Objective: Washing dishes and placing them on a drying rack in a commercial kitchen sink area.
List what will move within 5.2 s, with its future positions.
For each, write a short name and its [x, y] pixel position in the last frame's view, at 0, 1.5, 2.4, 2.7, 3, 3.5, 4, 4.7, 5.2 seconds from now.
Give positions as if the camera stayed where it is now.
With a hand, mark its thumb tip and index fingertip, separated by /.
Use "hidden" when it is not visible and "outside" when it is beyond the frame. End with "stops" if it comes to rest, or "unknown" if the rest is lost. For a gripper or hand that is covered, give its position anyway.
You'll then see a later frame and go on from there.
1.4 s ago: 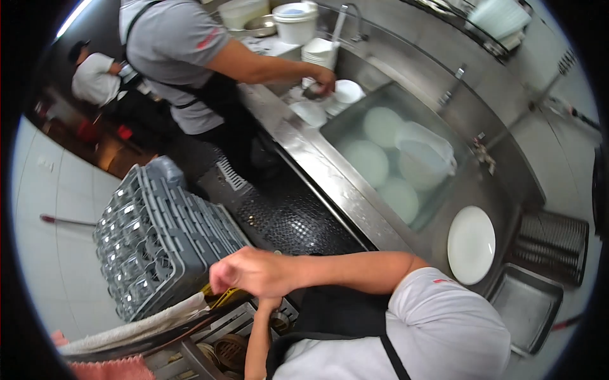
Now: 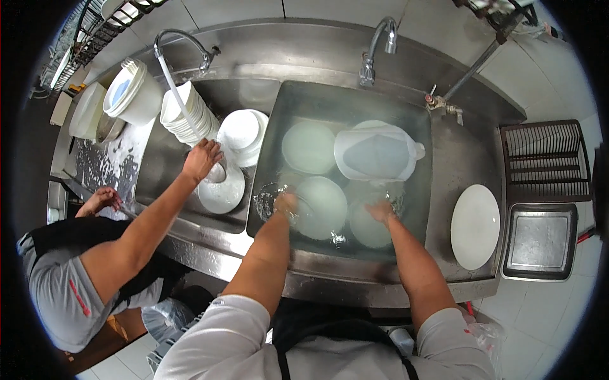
white oval plate: [475, 226] [481, 183] [482, 161] stops
white shallow bowl: [318, 207] [368, 201] [478, 231] [476, 232] stops
white shallow bowl: hidden hidden [316, 210] [316, 210] [317, 207] [343, 178] [455, 139] [494, 238] [486, 240]
left hand: [298, 198]/[293, 194] [349, 211]/[349, 205] [351, 189]/[344, 183] [307, 189]/[302, 185] [290, 195]/[288, 190] [299, 172]/[303, 163] [331, 103]/[333, 78] [299, 197]/[290, 189] [293, 203]/[289, 198]
right hand: [360, 206]/[375, 199] [461, 195]/[470, 179] [486, 256]/[495, 243] [480, 257]/[486, 248] [477, 259]/[482, 252] [491, 248]/[504, 247] [400, 146]/[406, 132] [494, 263]/[493, 259] [489, 265]/[486, 262]

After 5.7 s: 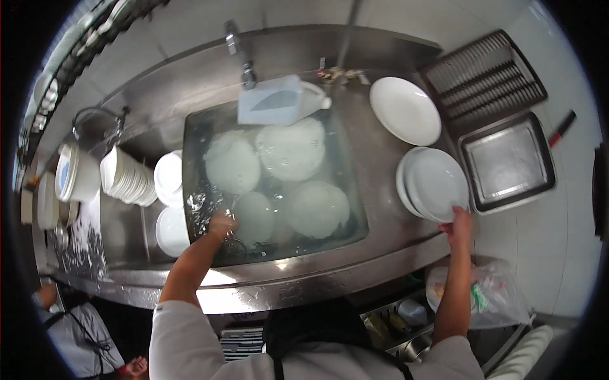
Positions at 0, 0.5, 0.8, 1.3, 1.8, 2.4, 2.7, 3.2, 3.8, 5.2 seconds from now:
white shallow bowl: [437, 184] [428, 179] [425, 179] [434, 188] [426, 182] [434, 181] [432, 180] [428, 181] [429, 186] [429, 186]
white shallow bowl: [249, 218] [226, 179] [245, 111] [433, 171] [432, 175] [449, 177] [445, 175] [438, 175] [433, 179] [430, 173]
white shallow bowl: [233, 163] [233, 163] [233, 163] [233, 163] [233, 163] [233, 163] [234, 173] [263, 171] [451, 173] [433, 160]
left hand: [233, 220]/[230, 216] [199, 182]/[202, 168] [188, 109]/[188, 89] [413, 171]/[408, 172] [300, 193]/[288, 203] [249, 187]/[246, 187] [236, 186]/[238, 189] [273, 193]/[288, 194] [404, 168]/[400, 169] [403, 117]/[403, 123]
right hand: [454, 207]/[449, 207] [447, 198]/[444, 196] [445, 195]/[446, 194] [454, 196]/[447, 191] [456, 199]/[456, 190] [463, 202]/[461, 208] [461, 199]/[458, 207] [471, 191]/[451, 202] [479, 188]/[462, 179] [463, 262]/[460, 254]

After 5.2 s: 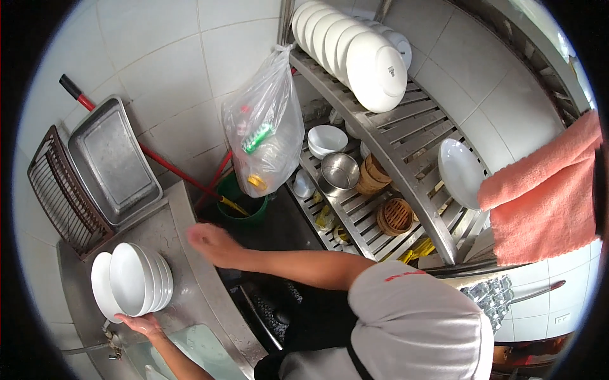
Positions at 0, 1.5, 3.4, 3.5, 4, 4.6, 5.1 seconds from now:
white shallow bowl: [156, 280] [156, 280] [156, 280] [156, 280] [155, 274] [151, 250] [408, 149]
white shallow bowl: [148, 279] [148, 279] [148, 279] [148, 279] [147, 272] [146, 248] [411, 143]
white shallow bowl: [140, 279] [140, 279] [140, 279] [140, 279] [140, 271] [141, 246] [414, 137]
white shallow bowl: [129, 278] hidden [129, 275] [129, 275] [130, 278] [130, 246] [421, 127]
white shallow bowl: [462, 174] [424, 66] [405, 56] stops
left hand: [114, 315]/[119, 297] [431, 64]/[422, 49] [173, 136]/[154, 131] [112, 254]/[102, 255] [130, 310]/[128, 293] [112, 286]/[117, 264] [354, 92]/[380, 97]
right hand: [190, 238]/[189, 232] [398, 241]/[383, 245] [336, 194]/[314, 206] [275, 208]/[259, 218] [136, 222]/[136, 240] [180, 192]/[156, 199] [475, 167]/[447, 144]

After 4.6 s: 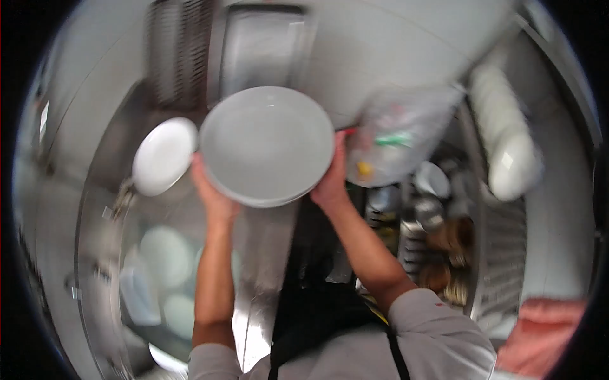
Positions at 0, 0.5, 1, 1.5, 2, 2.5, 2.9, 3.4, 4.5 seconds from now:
white shallow bowl: [266, 160] [512, 238] [500, 289] [511, 282] stops
white shallow bowl: [266, 155] [516, 236] [506, 288] [517, 282] stops
white shallow bowl: [266, 150] [521, 234] [513, 287] [524, 281] stops
white shallow bowl: [266, 143] [527, 231] [521, 285] [532, 280] stops
white shallow bowl: [181, 315] [181, 315] [181, 315] [181, 315] [181, 315] [181, 315] [192, 309] [161, 319] [161, 319]
large white bowl: [216, 269] [216, 269] [216, 269] [216, 269] [216, 269] [216, 269] [237, 258] [249, 265] [223, 274]
left hand: [192, 160]/[207, 144] [512, 177]/[515, 190] [532, 241]/[527, 257] [524, 218]/[519, 222] [378, 186]/[372, 182] [179, 309]/[178, 311] [207, 315]/[206, 320] [206, 305]/[212, 300] [207, 296]/[211, 286]
right hand: [345, 137]/[310, 123] [530, 282]/[525, 253] [496, 326]/[498, 316] [472, 316]/[487, 307] [427, 236]/[412, 220] [215, 274]/[206, 266] [215, 250]/[208, 244] [245, 254]/[243, 248] [222, 261]/[208, 253]

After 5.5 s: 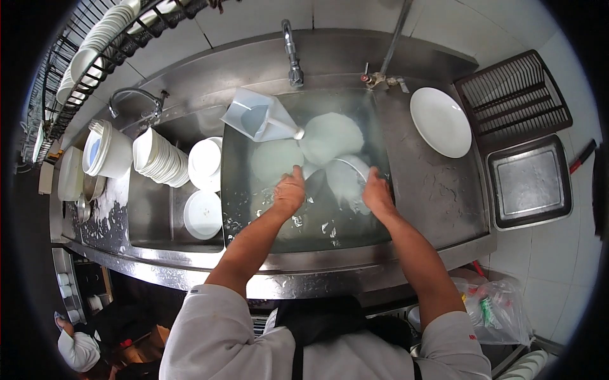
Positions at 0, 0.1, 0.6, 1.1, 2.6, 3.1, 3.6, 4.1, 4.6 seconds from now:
white shallow bowl: [297, 173] [304, 173] [290, 109] [424, 179] hidden outside outside hidden hidden
large white bowl: [348, 178] [349, 171] [410, 152] [481, 255] outside stops
left hand: [296, 181]/[295, 172] [291, 180]/[293, 167] [220, 119]/[244, 89] [384, 167]/[385, 154] unknown
right hand: [371, 185]/[373, 173] [374, 178]/[375, 166] [446, 168]/[450, 155] [470, 283]/[475, 274] outside/[380, 379] [304, 370]/[315, 356] [301, 373]/[312, 359] [300, 373]/[312, 361] [301, 368]/[312, 354]

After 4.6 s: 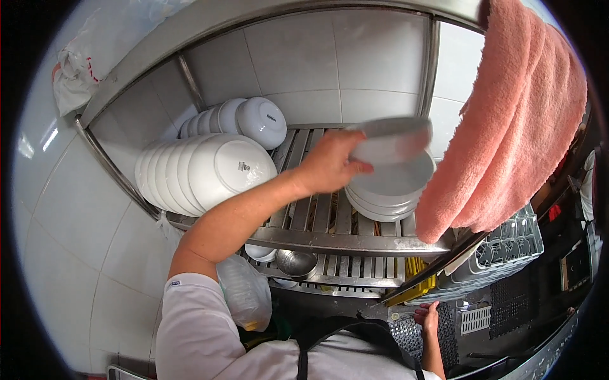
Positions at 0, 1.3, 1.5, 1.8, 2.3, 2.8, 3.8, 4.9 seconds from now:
white shallow bowl: [387, 182] [387, 182] [387, 182] [387, 182] [387, 182] [387, 182] [387, 182] [389, 152]
white shallow bowl: [390, 172] [390, 172] [390, 172] [390, 172] [391, 169] [315, 104] [294, 119] [290, 118]
white shallow bowl: [388, 140] [279, 121] [279, 122] [275, 120] stops
left hand: [370, 170]/[362, 144] [268, 102]/[260, 107] [276, 102]/[263, 100] [371, 202]/[385, 176] [378, 196]/[377, 178] [311, 88]/[305, 98] [283, 105]/[267, 104] [372, 166]/[369, 163]

